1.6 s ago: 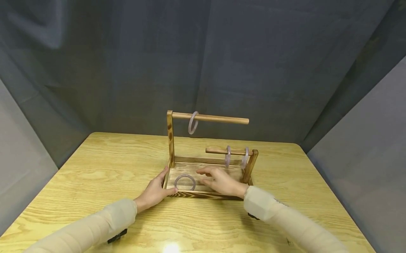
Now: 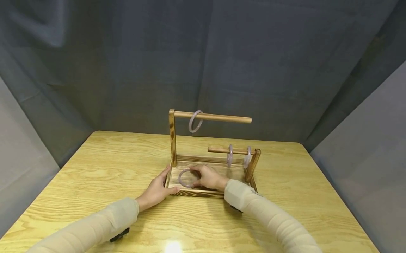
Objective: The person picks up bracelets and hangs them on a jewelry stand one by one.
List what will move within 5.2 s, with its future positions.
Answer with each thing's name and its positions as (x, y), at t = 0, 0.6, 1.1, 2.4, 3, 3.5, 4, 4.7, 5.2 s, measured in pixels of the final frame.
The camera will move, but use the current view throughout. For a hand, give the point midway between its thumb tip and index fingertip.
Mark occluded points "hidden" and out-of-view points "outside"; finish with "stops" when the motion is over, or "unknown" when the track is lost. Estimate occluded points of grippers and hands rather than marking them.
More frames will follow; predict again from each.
pale purple bangle bracelet: (189, 179) (189, 177) (188, 177) (183, 169) (180, 167) (177, 168) (179, 164) (185, 163) (197, 158)
right hand: (196, 174) (195, 172) (191, 175) (188, 166) (184, 163) (181, 165) (184, 162) (189, 161) (200, 155)

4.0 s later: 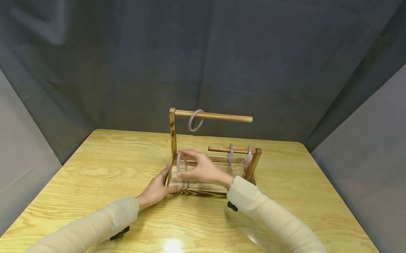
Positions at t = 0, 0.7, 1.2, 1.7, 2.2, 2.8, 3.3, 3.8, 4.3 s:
pale purple bangle bracelet: (179, 163) (185, 162) (197, 157) (215, 149) (230, 146) (244, 142) (254, 136) (255, 127) (249, 120)
right hand: (184, 161) (190, 160) (201, 154) (218, 147) (233, 144) (246, 139) (257, 134) (258, 125) (252, 118)

